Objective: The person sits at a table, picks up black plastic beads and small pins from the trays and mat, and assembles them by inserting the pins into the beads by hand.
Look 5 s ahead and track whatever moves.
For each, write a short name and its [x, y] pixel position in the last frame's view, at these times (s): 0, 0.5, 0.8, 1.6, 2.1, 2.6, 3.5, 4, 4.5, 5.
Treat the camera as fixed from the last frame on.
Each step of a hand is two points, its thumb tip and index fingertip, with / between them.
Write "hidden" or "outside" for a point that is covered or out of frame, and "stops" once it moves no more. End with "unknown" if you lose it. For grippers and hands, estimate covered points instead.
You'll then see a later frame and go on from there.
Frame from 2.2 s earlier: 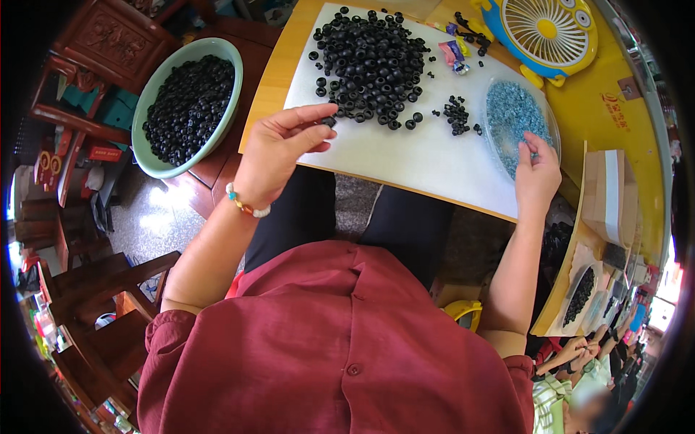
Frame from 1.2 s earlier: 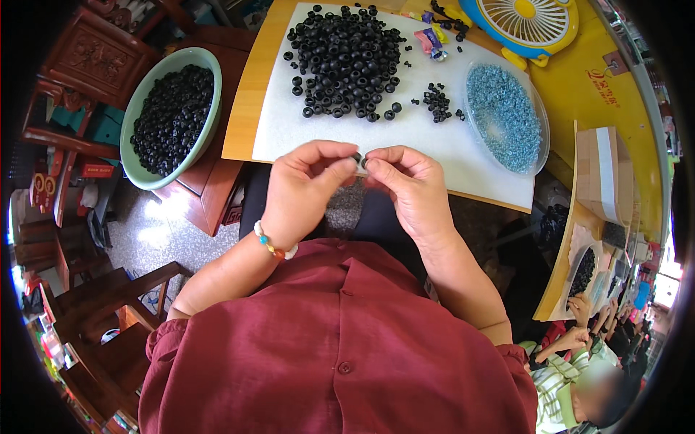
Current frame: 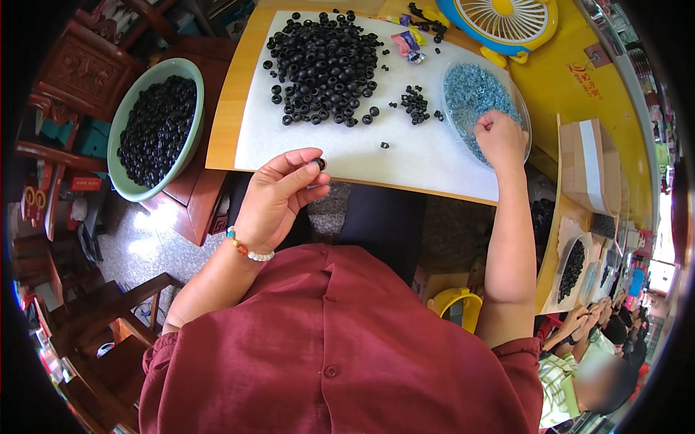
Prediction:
large black bead: [318, 164] [337, 168] [355, 181] [361, 208] [345, 176] [345, 180] [348, 188] [351, 214] [313, 170] hidden
small black plug: [384, 144] [384, 144] [384, 144] [384, 144] [384, 154] [384, 163] [359, 187] [362, 214] hidden hidden
left hand: [314, 163]/[320, 151] [324, 166]/[337, 151] [343, 182]/[356, 165] [352, 207]/[364, 194] [331, 175]/[343, 159] [333, 181]/[345, 163] [339, 191]/[349, 170] [350, 224]/[355, 205] [310, 174]/[315, 158] [183, 113]/[180, 99]
right hand: [485, 124]/[486, 125] [494, 126]/[489, 114] [401, 183]/[399, 166] [373, 206]/[379, 195] [395, 149]/[393, 142] [390, 158]/[388, 148] [370, 186]/[366, 173] [373, 208]/[359, 202] [378, 174]/[369, 165] [485, 126]/[488, 122]

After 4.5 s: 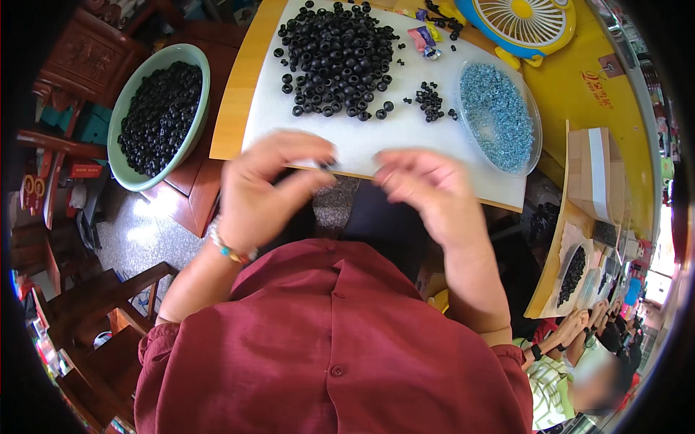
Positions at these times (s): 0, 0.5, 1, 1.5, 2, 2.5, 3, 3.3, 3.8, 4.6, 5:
large black bead: [287, 89] [287, 89] [281, 91] [326, 142] [361, 199] [352, 189] [359, 193] [360, 198] [349, 172] [353, 189] [349, 200]
small black plug: [407, 100] [407, 100] [407, 100] [407, 100] [407, 100] [407, 100] [407, 100] [407, 100] [411, 101] [362, 189] [364, 200]
left hand: [324, 169]/[330, 153] [188, 99]/[185, 85] [284, 93]/[287, 82] [313, 144]/[330, 124] [355, 203]/[363, 177] [342, 185]/[353, 170] [353, 188]/[358, 184] [353, 187]/[364, 183] [338, 168]/[356, 159] [343, 187]/[357, 173] [345, 199]/[353, 183]
right hand: [394, 173]/[385, 162] [498, 128]/[501, 124] [489, 124]/[490, 124] [506, 123]/[504, 115] [400, 193]/[397, 176] [388, 199]/[390, 182] [376, 195]/[384, 184] [379, 192]/[380, 185] [425, 103]/[423, 98] [377, 185]/[373, 175] [381, 193]/[373, 186]

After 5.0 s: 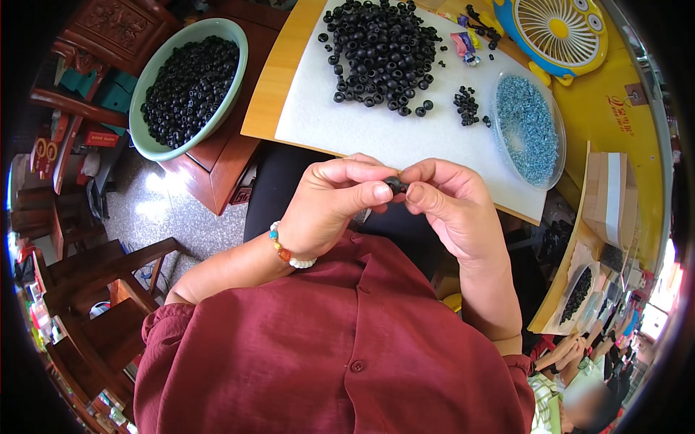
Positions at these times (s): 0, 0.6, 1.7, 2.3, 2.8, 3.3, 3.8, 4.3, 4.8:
large black bead: [392, 186] [393, 203] hidden hidden hidden hidden hidden hidden hidden
large black bead: [339, 97] [339, 97] [338, 98] [337, 114] [398, 167] [398, 180] [387, 173] [389, 171] [386, 166]
left hand: [382, 186]/[391, 171] [389, 206]/[396, 191] [335, 103]/[333, 87] [336, 114]/[344, 103] [387, 165]/[405, 149] [393, 180]/[403, 168] [378, 168]/[391, 159] [378, 166]/[390, 156] [375, 160]/[388, 152]
right hand: [420, 184]/[411, 176] [415, 200]/[408, 201] [518, 136]/[519, 135] [527, 135]/[526, 132] [445, 171]/[443, 160] [413, 182]/[417, 171] [455, 143]/[460, 126] [473, 128]/[477, 123] [464, 145]/[464, 135]

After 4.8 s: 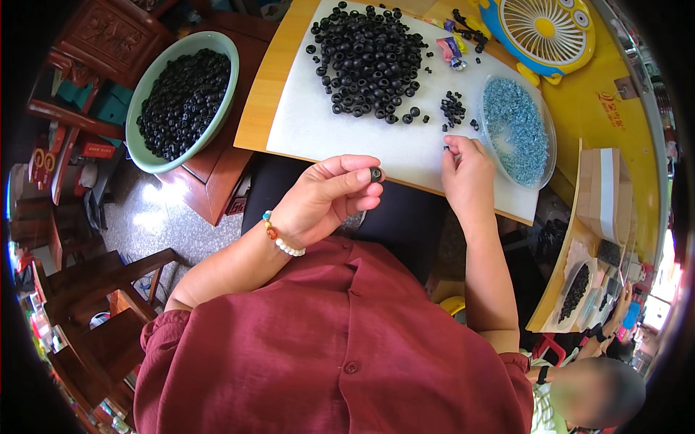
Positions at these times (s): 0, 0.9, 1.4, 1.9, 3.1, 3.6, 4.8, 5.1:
large black bead: [375, 174] [387, 192] [388, 200] [390, 196] [384, 192] hidden hidden hidden
large black bead: [407, 118] [407, 118] [407, 118] [407, 118] [407, 118] [407, 118] [414, 173] [408, 183]
small black plug: [446, 148] [398, 194] [398, 199] [403, 198] hidden hidden hidden hidden
left hand: [363, 169]/[375, 161] [374, 193]/[387, 174] [379, 199]/[391, 184] [381, 197]/[393, 180] [379, 192]/[391, 181] [194, 97]/[192, 85] [404, 172]/[421, 157] [400, 180]/[414, 169]
right hand: [453, 149]/[453, 140] [411, 198]/[410, 184] [405, 203]/[407, 194] [419, 198]/[413, 191] [399, 198]/[391, 191] [508, 139]/[510, 136] [439, 175]/[442, 162] [427, 186]/[429, 179]

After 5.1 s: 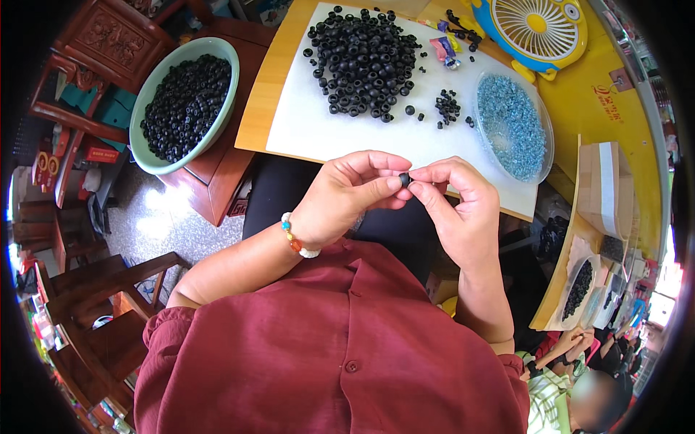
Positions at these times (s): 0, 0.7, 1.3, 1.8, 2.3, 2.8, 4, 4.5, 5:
large black bead: [404, 179] [387, 161] [389, 163] [397, 185] [397, 198] [296, 98] hidden hidden hidden
large black bead: [409, 110] [409, 110] [409, 110] [409, 110] [409, 110] [409, 110] [412, 126] [369, 182] [362, 206]
small black plug: [420, 116] [420, 116] [423, 149] [406, 186] [406, 200] hidden hidden hidden hidden
left hand: [396, 176]/[410, 165] [375, 152]/[395, 149] [375, 158]/[394, 152] [386, 180]/[398, 171] [390, 192]/[404, 186] [293, 107]/[296, 90] [409, 129]/[409, 121] [367, 172]/[374, 165] [362, 189]/[374, 183]
right hand: [424, 181]/[425, 175] [434, 126]/[436, 123] [431, 148]/[431, 149] [419, 186]/[416, 182] [412, 198]/[409, 196] [471, 132]/[468, 125] [503, 138]/[502, 128] [517, 128]/[514, 121] [522, 125]/[520, 122]

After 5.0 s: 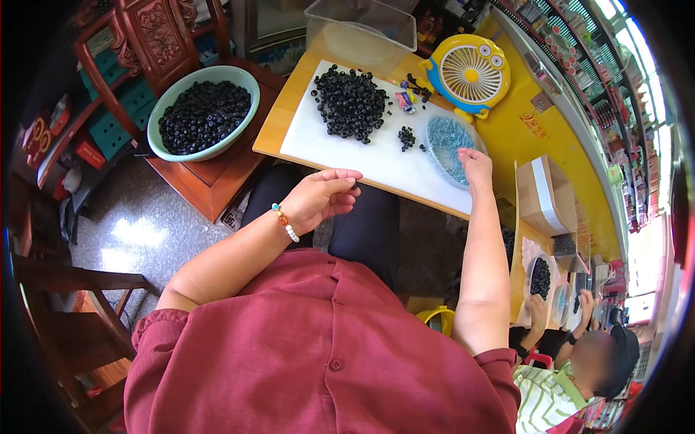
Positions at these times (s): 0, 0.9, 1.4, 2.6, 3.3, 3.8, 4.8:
large black bead: [355, 186] [366, 191] [362, 177] [371, 153] [378, 159] [376, 171] hidden
left hand: [354, 177]/[361, 176] [361, 192]/[371, 179] [354, 176]/[363, 172] [361, 154]/[371, 149] [370, 165]/[377, 159] [370, 182]/[378, 170] [322, 132]/[322, 125]
right hand: [462, 151]/[461, 149] [381, 187]/[381, 181] [375, 173]/[371, 168] [398, 153]/[393, 149] [393, 162]/[390, 158] [385, 175]/[379, 178] [455, 160]/[456, 159]

